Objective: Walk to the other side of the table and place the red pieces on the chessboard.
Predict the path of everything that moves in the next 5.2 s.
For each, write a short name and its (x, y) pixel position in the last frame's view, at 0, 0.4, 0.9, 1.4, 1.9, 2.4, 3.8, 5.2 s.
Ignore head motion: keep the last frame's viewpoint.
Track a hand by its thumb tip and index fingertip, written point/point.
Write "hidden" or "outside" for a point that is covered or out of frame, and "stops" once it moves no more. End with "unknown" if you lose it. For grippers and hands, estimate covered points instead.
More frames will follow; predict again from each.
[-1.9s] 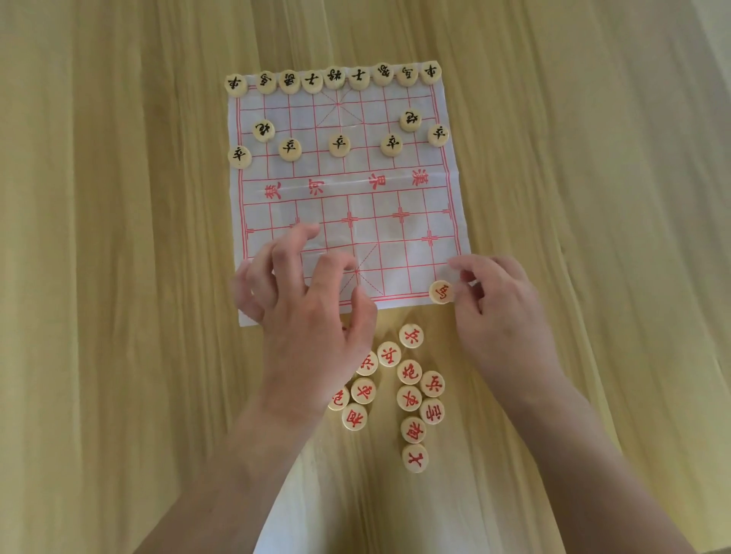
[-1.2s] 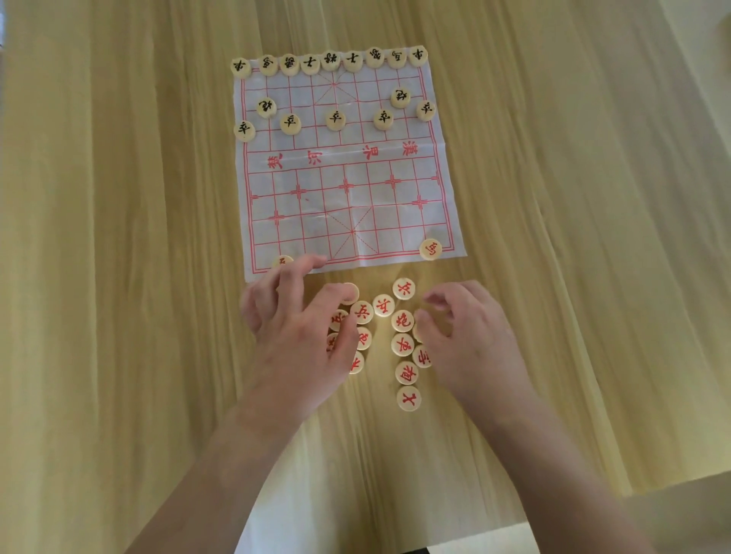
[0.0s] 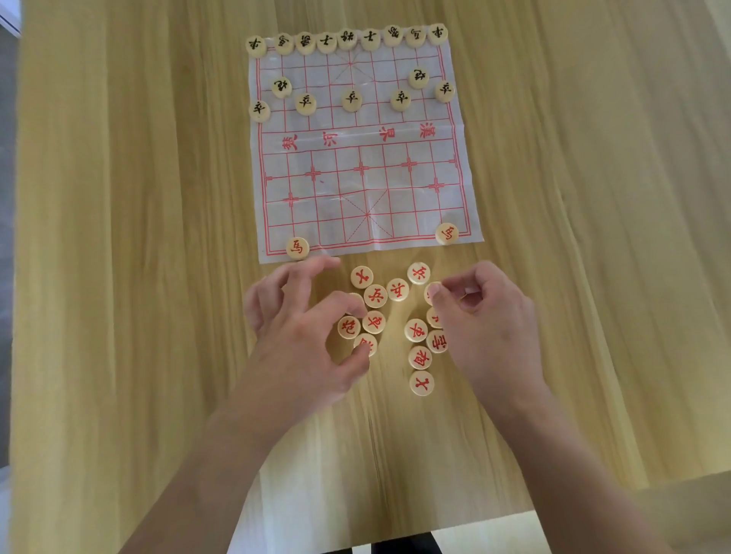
red cannon piece: (433, 294) (446, 304) (414, 308) (389, 255) (367, 204) (439, 180) (438, 186) (438, 186)
red cannon piece: (348, 327) (348, 327) (350, 328) (314, 249) (288, 195) hidden (289, 196) (289, 196)
red chariot piece: (416, 330) (416, 330) (416, 330) (416, 330) (416, 330) (416, 330) (416, 330) (336, 298)
left hand: (372, 350)/(365, 322) (366, 350)/(369, 320) (355, 350)/(346, 323) (320, 262)/(308, 249) (294, 202)/(280, 195) (351, 181)/(344, 163) (387, 314)/(393, 301) (339, 298)/(333, 300)
right hand: (436, 282)/(441, 291) (449, 293)/(454, 303) (419, 293)/(416, 296) (394, 238)/(389, 239) (370, 184)/(365, 188) (445, 161)/(445, 166) (466, 297)/(465, 290) (428, 311)/(422, 304)

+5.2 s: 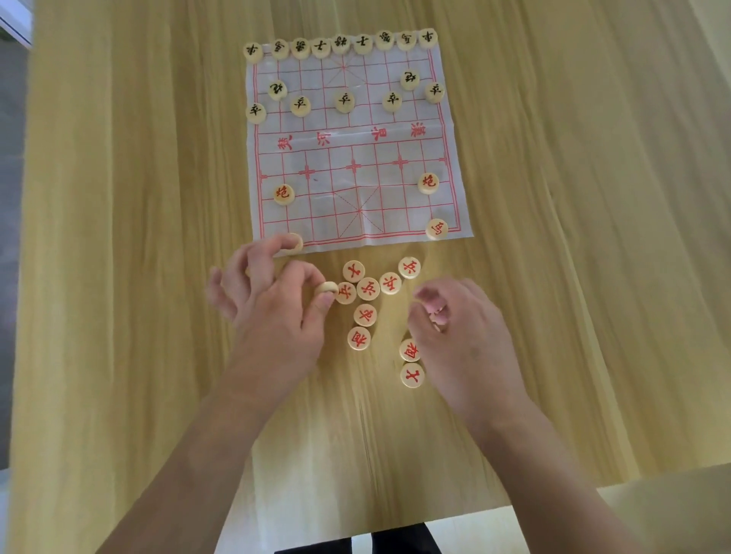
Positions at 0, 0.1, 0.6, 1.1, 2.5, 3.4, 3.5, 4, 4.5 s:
red chariot piece: (327, 289) (320, 290) (294, 277) (263, 246) stops
red chariot piece: (365, 315) (365, 315) (363, 313) (341, 279) (464, 227) stops
left hand: (330, 289)/(323, 292) (321, 291)/(314, 293) (299, 277)/(285, 282) (262, 237)/(258, 258) (372, 214)/(364, 225) (356, 228)/(348, 236) (346, 243)/(341, 243) (351, 317)/(350, 302) (360, 358)/(360, 339)
right hand: (416, 301)/(411, 295) (395, 304)/(392, 299) (360, 302)/(375, 304) (337, 268)/(344, 272) (471, 208)/(469, 213) (466, 204)/(467, 197) (457, 216)/(456, 210) (434, 261)/(433, 251) (456, 284)/(445, 279)

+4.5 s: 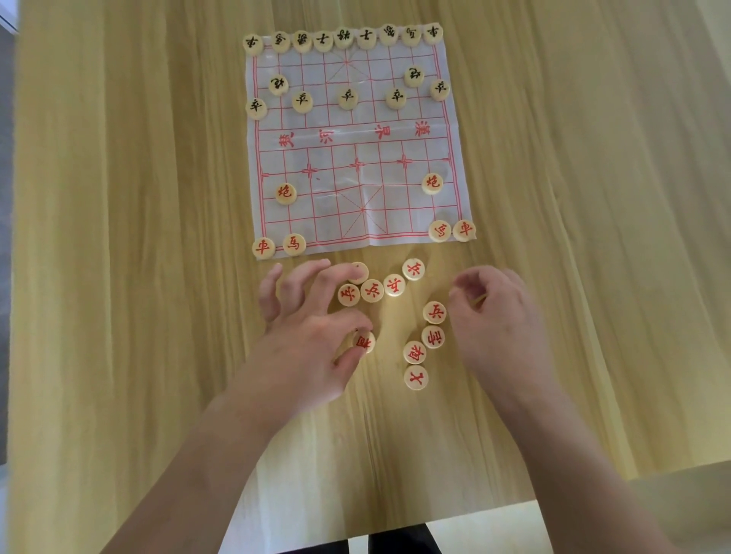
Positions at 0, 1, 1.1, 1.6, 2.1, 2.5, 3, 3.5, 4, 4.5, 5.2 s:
red elephant piece: (364, 342) (366, 318) (364, 317) (353, 318) (312, 242) (328, 236) (320, 236) stops
red elephant piece: (415, 353) (415, 353) (415, 353) (394, 337) (399, 264) (400, 238) (396, 232) (391, 230) (412, 227) stops
left hand: (364, 361)/(365, 342) (368, 303)/(370, 302) (366, 301)/(368, 301) (356, 299)/(354, 302) (316, 224)/(311, 230) (329, 226)/(323, 230) (324, 247)/(318, 232) (333, 232)/(323, 206) (347, 231)/(337, 204) (349, 239)/(345, 216) (415, 396)/(412, 359)
right hand: (461, 287)/(451, 282) (425, 335)/(430, 317) (414, 343)/(420, 321) (397, 338)/(400, 334) (410, 252)/(391, 256) (411, 223)/(390, 228) (405, 212)/(389, 218) (394, 235)/(409, 215) (403, 235)/(413, 216) (421, 233)/(428, 212) (468, 344)/(463, 332)

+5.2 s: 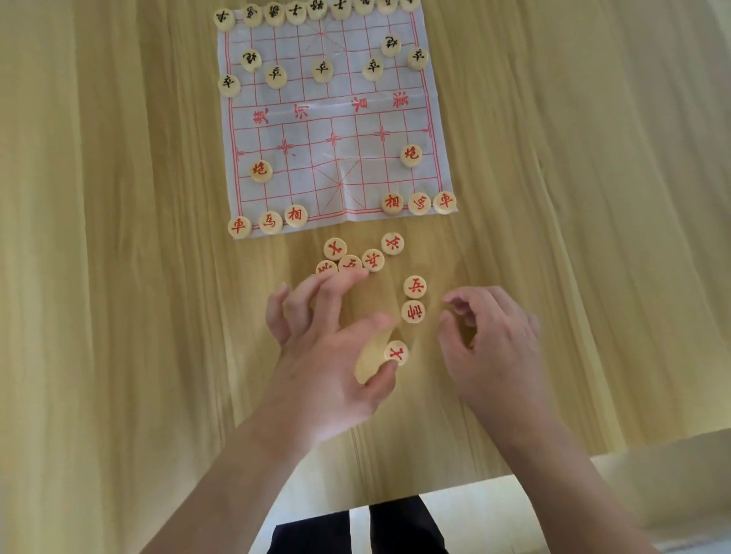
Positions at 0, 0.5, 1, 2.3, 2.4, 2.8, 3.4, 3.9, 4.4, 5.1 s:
red advisor piece: (396, 353) (360, 328) (299, 279) (319, 213) stops
red advisor piece: (335, 248) (335, 248) (335, 248) (367, 207) stops
red soldier piece: (372, 260) (372, 260) (372, 260) (372, 260) (372, 260) (372, 260) (372, 260) (372, 260) (372, 264) (254, 198)
red soldier piece: (415, 287) (415, 287) (415, 287) (415, 287) (415, 287) (415, 287) (415, 287) (415, 287) (417, 286) (348, 213)
left hand: (394, 370)/(392, 334) (368, 341)/(357, 327) (306, 284)/(291, 275) (331, 217)/(305, 214) (331, 220)/(304, 212) (323, 230)/(310, 211) (344, 297)/(338, 268) (374, 279)/(365, 245) (379, 271)/(366, 261) (266, 195)/(242, 209)
right hand: (448, 317)/(443, 305) (438, 307)/(438, 292) (344, 271)/(356, 248) (374, 219)/(368, 199) (372, 217)/(367, 196) (381, 223)/(373, 192) (424, 291)/(429, 267) (414, 288)/(431, 270) (411, 279)/(424, 279) (332, 207)/(353, 206)

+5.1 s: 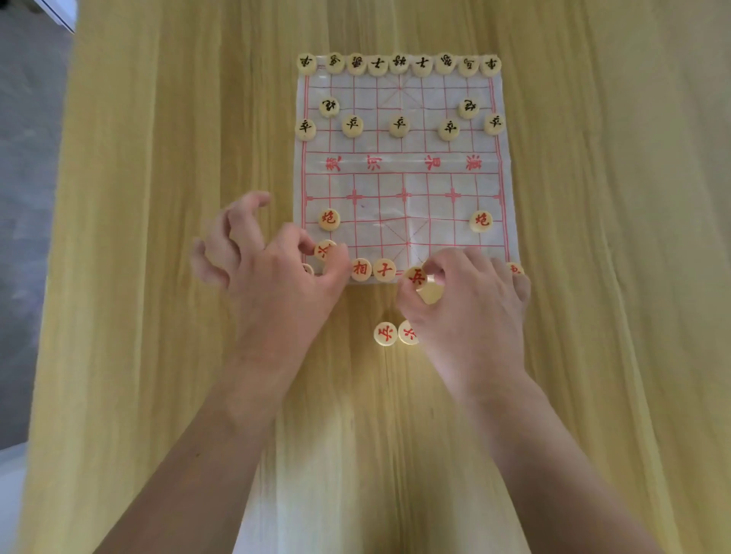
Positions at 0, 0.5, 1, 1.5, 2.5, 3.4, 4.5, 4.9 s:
red soldier piece: (455, 308) (455, 308) (455, 308) (455, 308) (455, 308) (455, 308) (445, 236) (444, 196)
red soldier piece: (326, 251) (301, 191) (300, 190) hidden hidden (304, 194) stops
red soldier piece: (409, 332) (409, 332) (409, 332) (409, 332) (409, 332) (409, 332) (367, 229) (354, 189)
red soldier piece: (417, 276) (379, 214) (370, 192) (481, 190) (503, 190) stops
left hand: (338, 249)/(310, 260) (320, 181)/(289, 201) (308, 194)/(295, 175) (391, 183)/(383, 164) (396, 188)/(393, 171) (390, 312)/(391, 285) (375, 244)/(364, 227) (360, 198)/(350, 187)
right hand: (407, 272)/(424, 271) (372, 206)/(389, 206) (360, 184)/(378, 185) (475, 183)/(491, 181) (504, 178)/(523, 167) (458, 301)/(470, 283) (448, 248)/(443, 234) (449, 207)/(445, 188)

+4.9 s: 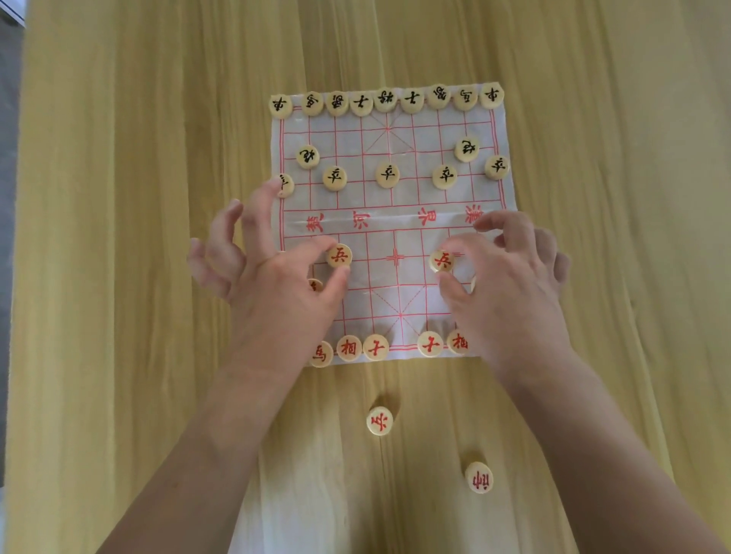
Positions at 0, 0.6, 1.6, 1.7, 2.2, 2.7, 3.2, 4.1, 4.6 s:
red soldier piece: (379, 420) (379, 420) (379, 420) (379, 420) (379, 420) (378, 418) (379, 419) (353, 379) (329, 329)
red general piece: (479, 477) (479, 477) (479, 477) (479, 477) (479, 477) (478, 475) (463, 452) (429, 378) (403, 340)
left hand: (346, 266)/(335, 253) (346, 267)/(334, 252) (377, 307)/(360, 271) (384, 318)/(367, 281) (393, 431)/(386, 394) (390, 440)/(365, 426) (379, 436)/(368, 417) (358, 398)/(349, 379) (331, 346)/(322, 327)
right hand: (448, 273)/(443, 250) (454, 266)/(448, 240) (462, 293)/(470, 253) (465, 306)/(475, 267) (479, 431)/(493, 398) (472, 481)/(491, 462) (473, 472)/(452, 436) (435, 400)/(438, 376) (412, 344)/(397, 318)

